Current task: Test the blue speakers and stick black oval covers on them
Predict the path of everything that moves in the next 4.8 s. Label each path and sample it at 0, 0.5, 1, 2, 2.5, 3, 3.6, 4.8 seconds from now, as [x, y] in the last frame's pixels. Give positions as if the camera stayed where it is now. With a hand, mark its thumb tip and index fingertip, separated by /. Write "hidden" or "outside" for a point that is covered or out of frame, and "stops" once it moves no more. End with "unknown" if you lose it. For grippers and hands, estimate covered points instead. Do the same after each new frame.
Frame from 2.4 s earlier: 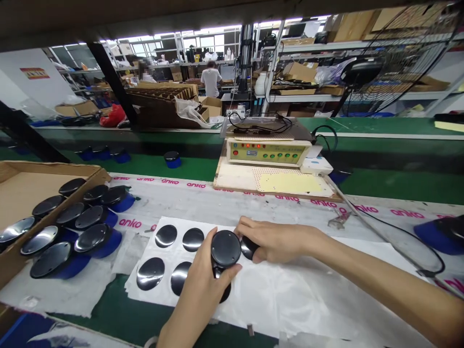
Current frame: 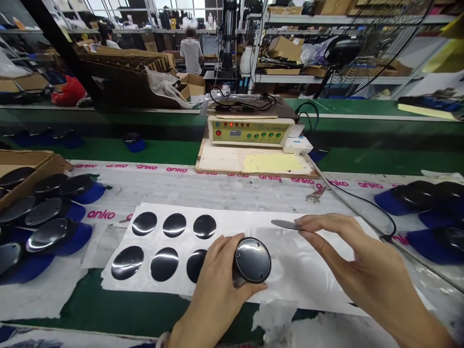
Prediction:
blue speaker with black base: [252, 262] [251, 261] [256, 264] [250, 258] [175, 147] [156, 139] stops
black oval cover: [286, 224] [261, 257] [253, 258] [253, 257] hidden hidden hidden hidden
blue speaker with black base: [318, 154] [318, 154] [318, 154] [318, 154] [318, 154] [318, 154] [329, 152] [255, 247]
blue speaker with black base: [437, 245] [437, 245] [437, 245] [437, 245] [437, 245] [437, 245] outside [347, 200]
white backing sheet of oval covers: [250, 253] [250, 253] [250, 253] [250, 253] [250, 253] [292, 226] [239, 236] [239, 236]
left hand: [258, 279]/[243, 237] [259, 279]/[244, 237] [261, 275]/[244, 235] [257, 275]/[243, 235] [191, 153]/[186, 137] unknown
right hand: [305, 234]/[302, 227] [278, 245]/[281, 261] [266, 244]/[272, 261] [246, 238]/[247, 244] unknown

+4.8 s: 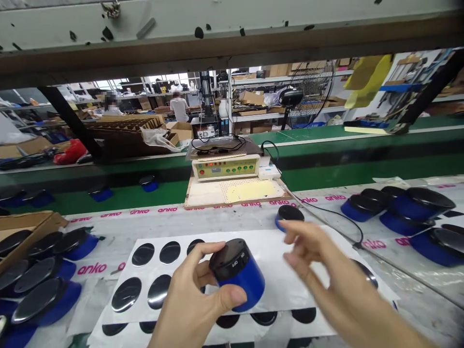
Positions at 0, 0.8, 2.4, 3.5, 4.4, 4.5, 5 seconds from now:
blue speaker with black base: [238, 275] [262, 285] [243, 275] [240, 287] [240, 292] [239, 291] [246, 299]
black test cable with plug: hidden hidden [311, 256] [277, 271] [286, 295] stops
left hand: [243, 282]/[223, 250] [244, 266]/[252, 258] [217, 241]/[245, 240] [223, 252]/[244, 248] [223, 255]/[245, 253] [222, 255]/[242, 253] [229, 259]/[240, 255]
right hand: [289, 247]/[281, 234] [276, 293]/[261, 236] [326, 261]/[308, 241] [261, 281]/[268, 272] [271, 280]/[257, 265] [277, 282]/[256, 272] [294, 287]/[280, 297]

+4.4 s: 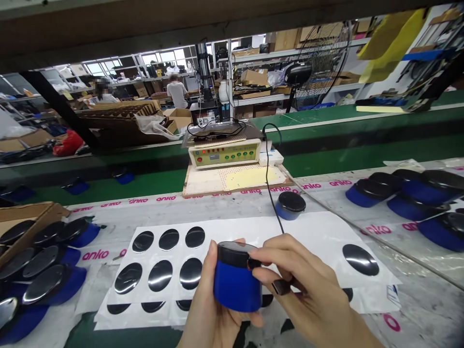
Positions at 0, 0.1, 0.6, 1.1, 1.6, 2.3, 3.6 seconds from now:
blue speaker with black base: [238, 276] [237, 276] [243, 283] [199, 259] [229, 264] [227, 267] [226, 263]
black test cable with plug: [280, 286] [278, 288] [278, 287] [309, 286] [273, 266] [269, 272] [259, 260]
left hand: [218, 243]/[242, 240] [217, 244]/[238, 241] [223, 247]/[236, 243] [177, 236]/[202, 224] [225, 265]/[204, 239] [224, 268]/[203, 237] [231, 259]/[213, 228]
right hand: [266, 269]/[250, 255] [272, 271]/[249, 262] [290, 276]/[274, 288] [287, 283]/[275, 284] [256, 258]/[251, 269] [265, 268]/[257, 274] [269, 268]/[264, 279]

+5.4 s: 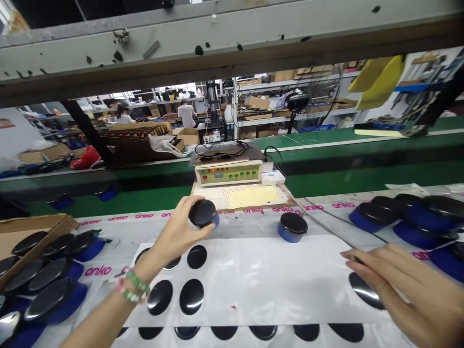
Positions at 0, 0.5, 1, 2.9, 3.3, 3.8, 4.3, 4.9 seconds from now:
blue speaker with black base: [292, 227] [302, 221] [233, 309] hidden [238, 323] [241, 218] [246, 218] [236, 219]
black test cable with plug: hidden [378, 259] [286, 312] [277, 308] [277, 316] [402, 283] [388, 288] [375, 287]
left hand: [212, 225]/[208, 203] [308, 228]/[302, 211] [208, 276]/[243, 266] unknown

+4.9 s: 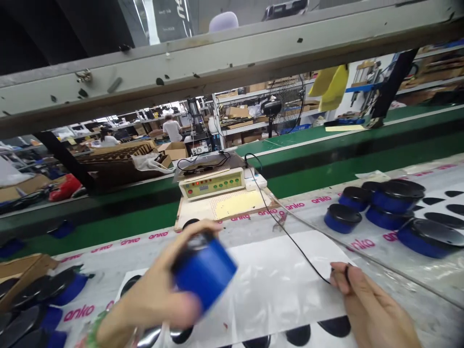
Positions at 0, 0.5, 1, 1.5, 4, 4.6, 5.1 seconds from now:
blue speaker with black base: [342, 218] [342, 218] [346, 217] [256, 270] hidden [244, 221] [244, 221]
blue speaker with black base: [397, 196] [397, 196] [397, 196] [397, 196] [397, 196] [391, 189] [225, 297]
black test cable with plug: [347, 274] [328, 274] [322, 272] [303, 285] [342, 275] [343, 277] [255, 299]
right hand: [346, 266]/[334, 265] [329, 272]/[315, 272] [324, 272]/[303, 264] [306, 292]/[299, 295] [341, 274]/[320, 273] [349, 284]/[325, 277] [258, 301]/[252, 297]

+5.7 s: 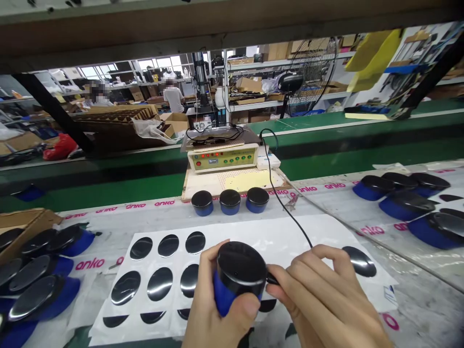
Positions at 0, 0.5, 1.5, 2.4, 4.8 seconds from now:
blue speaker with black base: [239, 279] [259, 289] [258, 301] [278, 194] [278, 194]
blue speaker with black base: [373, 188] [373, 188] [373, 188] [373, 188] [266, 288]
black test cable with plug: [272, 278] [289, 290] [291, 301] [369, 229] [296, 288]
left hand: [251, 286]/[228, 245] [257, 299]/[276, 302] [258, 321]/[261, 269] [363, 183]/[354, 165] [263, 314]/[276, 321]
right hand: [278, 279]/[266, 279] [278, 284]/[270, 292] [303, 289]/[292, 300] [368, 232]/[358, 228] [293, 288]/[291, 303]

